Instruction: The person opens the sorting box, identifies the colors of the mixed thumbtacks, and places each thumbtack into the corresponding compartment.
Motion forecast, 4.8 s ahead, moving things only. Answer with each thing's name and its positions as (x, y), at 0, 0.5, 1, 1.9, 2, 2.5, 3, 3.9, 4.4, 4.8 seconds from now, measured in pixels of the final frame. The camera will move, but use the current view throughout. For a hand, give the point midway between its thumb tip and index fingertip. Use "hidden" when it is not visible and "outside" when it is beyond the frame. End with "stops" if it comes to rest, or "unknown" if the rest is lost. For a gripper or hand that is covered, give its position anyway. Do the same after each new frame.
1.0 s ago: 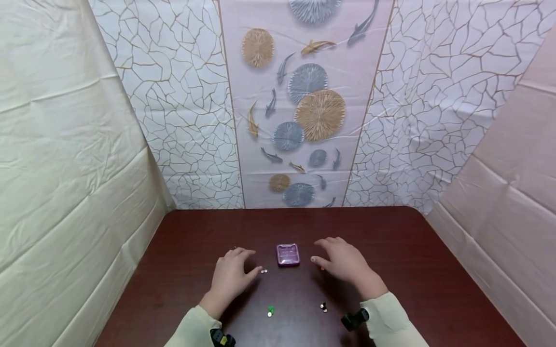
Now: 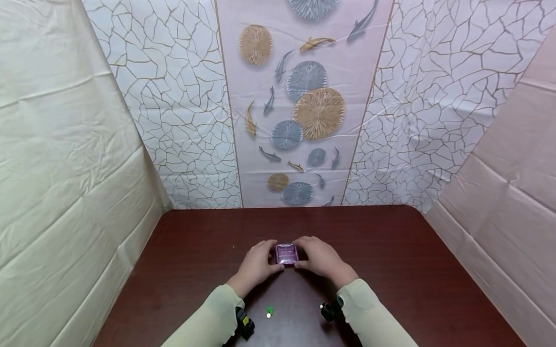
orange thumbtack: (322, 267) (322, 267) (322, 267) (322, 267) (322, 267) (322, 267) (322, 267) (321, 266) (314, 263) (306, 257)
left hand: (286, 253) (287, 254) (288, 254) (289, 255) (288, 255) (288, 254) (278, 253) (270, 268) stops
right hand: (299, 252) (299, 252) (300, 252) (299, 241) (299, 241) (299, 240) (322, 254) (326, 265) (319, 259) (312, 254)

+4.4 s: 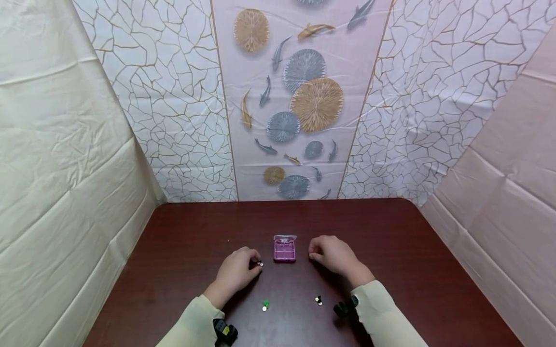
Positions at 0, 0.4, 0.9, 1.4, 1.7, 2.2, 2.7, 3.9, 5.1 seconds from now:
orange thumbtack: (310, 257) (303, 252) (298, 248) (293, 244) (291, 243) (290, 243) stops
right hand: (315, 254) (309, 249) (302, 244) (298, 243) (296, 243) (295, 243) (299, 240) (303, 247) (306, 245)

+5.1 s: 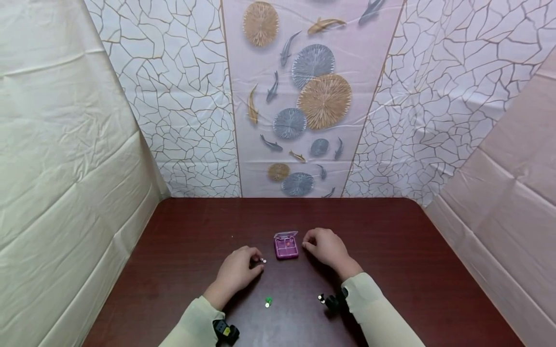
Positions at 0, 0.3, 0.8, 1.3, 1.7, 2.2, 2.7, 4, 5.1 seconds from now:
orange thumbtack: (303, 244) (301, 240) (297, 239) (295, 239) (295, 239) (289, 246) stops
pale pink thumbtack: (261, 260) (261, 260) (261, 260) (261, 260) (261, 260) (261, 260) (262, 258) (262, 258) (268, 251)
left hand: (269, 261) (268, 261) (267, 262) (267, 261) (267, 261) (267, 259) (268, 258) (268, 258) (274, 250)

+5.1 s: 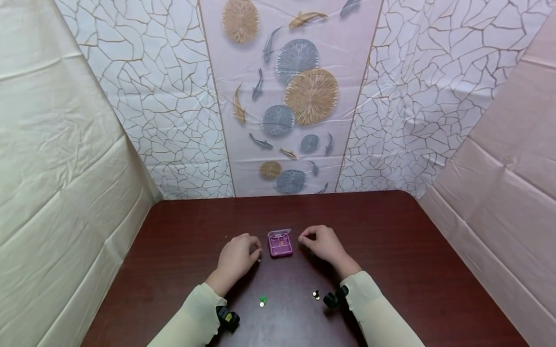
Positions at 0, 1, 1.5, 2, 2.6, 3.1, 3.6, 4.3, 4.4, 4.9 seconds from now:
pale pink thumbtack: (261, 250) (272, 241) stops
left hand: (267, 249) (278, 241) (278, 241) (278, 242) (274, 240) (271, 246) (271, 246) (276, 240) stops

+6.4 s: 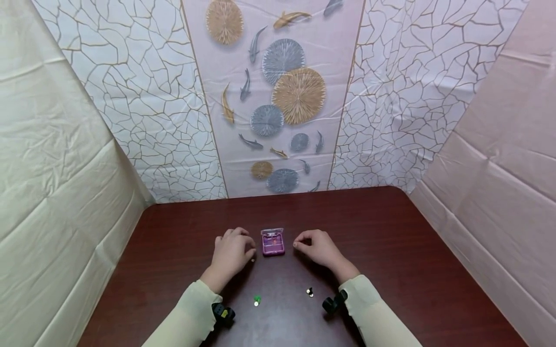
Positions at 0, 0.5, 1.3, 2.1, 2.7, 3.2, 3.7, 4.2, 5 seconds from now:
pale pink thumbtack: (253, 259) (254, 258) (257, 248) (265, 238) (266, 240) stops
left hand: (261, 248) (260, 257) (263, 247) (271, 238) (271, 240) (272, 240) (271, 240) (264, 259) (265, 297)

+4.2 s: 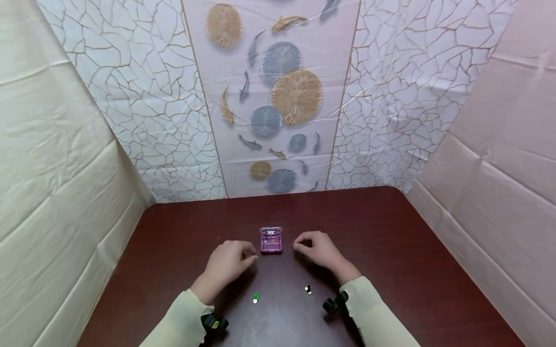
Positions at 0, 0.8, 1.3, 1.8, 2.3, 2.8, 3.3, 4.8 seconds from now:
green thumbtack: (255, 300) (256, 300) (258, 297) (260, 293) (260, 283) (259, 268) (262, 253) (265, 244)
left hand: (263, 257) (264, 294) (264, 293) (265, 291) (265, 282) (264, 267) (268, 253) (271, 243)

